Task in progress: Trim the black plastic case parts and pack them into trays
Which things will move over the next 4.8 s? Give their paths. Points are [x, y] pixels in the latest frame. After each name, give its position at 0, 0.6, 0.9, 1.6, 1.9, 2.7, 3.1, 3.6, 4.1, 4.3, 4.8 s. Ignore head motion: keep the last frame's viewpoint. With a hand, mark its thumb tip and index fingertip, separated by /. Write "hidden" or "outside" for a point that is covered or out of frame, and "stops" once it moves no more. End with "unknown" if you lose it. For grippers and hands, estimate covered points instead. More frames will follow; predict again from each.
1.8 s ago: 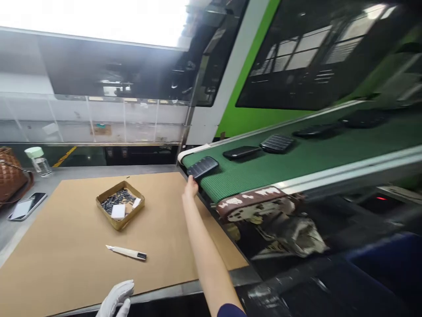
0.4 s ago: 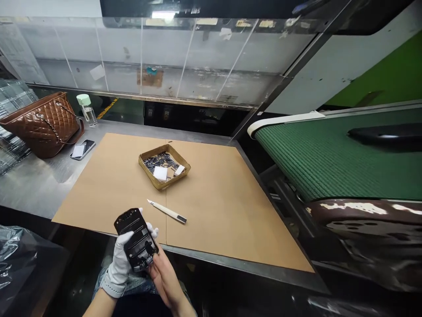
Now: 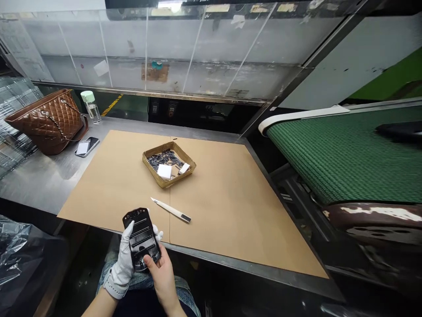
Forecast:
black ribbed plastic case part: [142, 239] [143, 238] [132, 232] [121, 233] [127, 231] [126, 236] [129, 240] [136, 249] [138, 251] stops
white craft knife: [171, 210] [171, 210] [171, 210] [167, 205] [168, 212] [159, 244] [152, 243] [146, 240] [145, 244] [151, 244] hidden
left hand: [137, 223]/[151, 223] [136, 228]/[146, 223] [127, 223]/[136, 216] [112, 220]/[123, 214] [115, 217]/[130, 212] [108, 218]/[128, 211] [114, 223]/[130, 213] [121, 234]/[134, 227] [123, 237]/[134, 229] [125, 233]/[138, 226] [131, 246]/[137, 234]
right hand: [146, 252]/[149, 238] [154, 245]/[155, 232] [141, 251]/[138, 251] [163, 205]/[164, 203] [166, 214]/[162, 211] [150, 244]/[147, 230] [144, 244]/[142, 229] [139, 241]/[134, 228] [139, 242]/[133, 230] [142, 241]/[138, 230] [138, 240]/[134, 222]

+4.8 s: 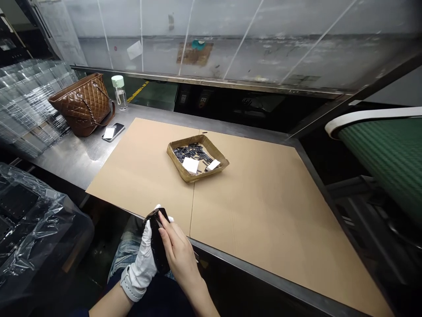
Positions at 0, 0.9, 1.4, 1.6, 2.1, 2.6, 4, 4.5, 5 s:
black ribbed plastic case part: [159, 240] [160, 240] [160, 233] [164, 230] [203, 239] [229, 258] [217, 254] [186, 229] [166, 212]
white craft knife: hidden hidden [203, 204] [200, 195] [207, 199] stops
left hand: [151, 233]/[157, 223] [158, 237]/[162, 226] [142, 206]/[165, 209] [145, 201]/[169, 202] [208, 252]/[188, 206] [207, 245]/[205, 227] unknown
right hand: [161, 229]/[156, 211] [161, 228]/[156, 212] [188, 194]/[188, 186] [200, 198]/[194, 203] [218, 264]/[207, 232] [288, 305]/[259, 260] [217, 233]/[219, 248] unknown

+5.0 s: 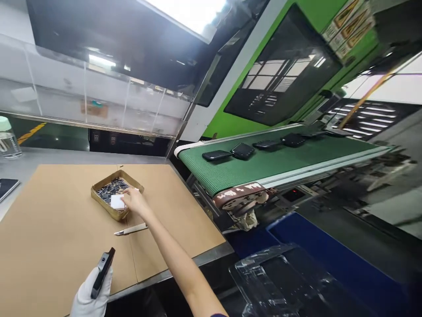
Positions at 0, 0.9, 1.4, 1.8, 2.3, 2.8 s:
black ribbed plastic case part: [103, 272] [125, 264] [123, 263] [122, 262] [124, 264] [112, 281]
white square sponge pad: [118, 202] [138, 252] [129, 264] [137, 246] [138, 241] [129, 250]
left hand: [107, 274]/[105, 268] [128, 261]/[131, 260] [130, 261]/[127, 254] [129, 261]/[126, 257] [127, 267]/[129, 269] [116, 262]/[111, 254]
right hand: [122, 198]/[122, 193] [137, 261]/[136, 246] [132, 266]/[130, 254] [133, 266]/[129, 257] [134, 258]/[132, 251] [136, 248]/[129, 248]

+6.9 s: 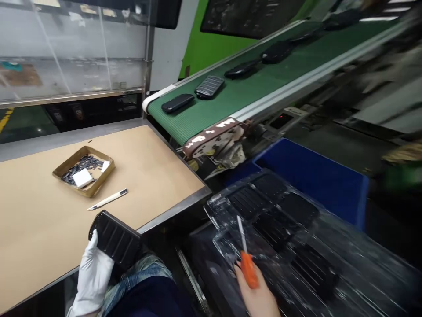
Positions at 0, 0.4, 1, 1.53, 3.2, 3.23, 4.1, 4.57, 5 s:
black ribbed plastic case part: [117, 240] [110, 235] [94, 274] [93, 275] outside outside [104, 297] [104, 299] [103, 303]
left hand: [93, 231]/[98, 217] [89, 236]/[98, 222] [84, 277]/[92, 271] [76, 287]/[83, 291] unknown

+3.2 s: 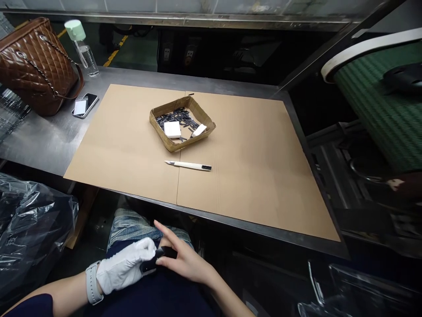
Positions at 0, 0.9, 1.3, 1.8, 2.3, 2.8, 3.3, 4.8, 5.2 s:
black ribbed plastic case part: [156, 259] [167, 243] [167, 245] [165, 246] [163, 247] [156, 266] [145, 282] [168, 226] [206, 247]
left hand: [152, 254]/[153, 246] [153, 247]/[156, 238] [153, 249]/[155, 238] [151, 251]/[153, 246] [149, 250]/[152, 245] [133, 276]/[139, 261] unknown
right hand: [156, 262]/[152, 221] [174, 240]/[169, 212] [174, 241]/[169, 212] [172, 240]/[167, 213] [170, 242]/[165, 215] [155, 266]/[149, 225] [141, 292]/[130, 240] [189, 212]/[174, 220] [228, 260]/[212, 233]

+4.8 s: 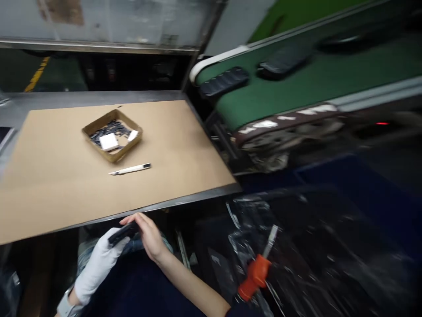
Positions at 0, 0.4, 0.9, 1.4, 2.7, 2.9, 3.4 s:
black ribbed plastic case part: [125, 233] [156, 234] [198, 233] [361, 265] hidden hidden hidden
black ribbed plastic case part: [284, 63] [284, 63] [284, 63] [284, 63] [258, 50] [152, 186] [96, 198]
left hand: [126, 236]/[127, 231] [155, 240]/[151, 233] [189, 227]/[184, 228] [155, 189]/[150, 183] unknown
right hand: [135, 212]/[127, 225] [166, 235]/[157, 220] [211, 242]/[215, 212] [403, 264]/outside [272, 31]/[265, 40] [140, 151]/[145, 152] [102, 230]/[108, 178]

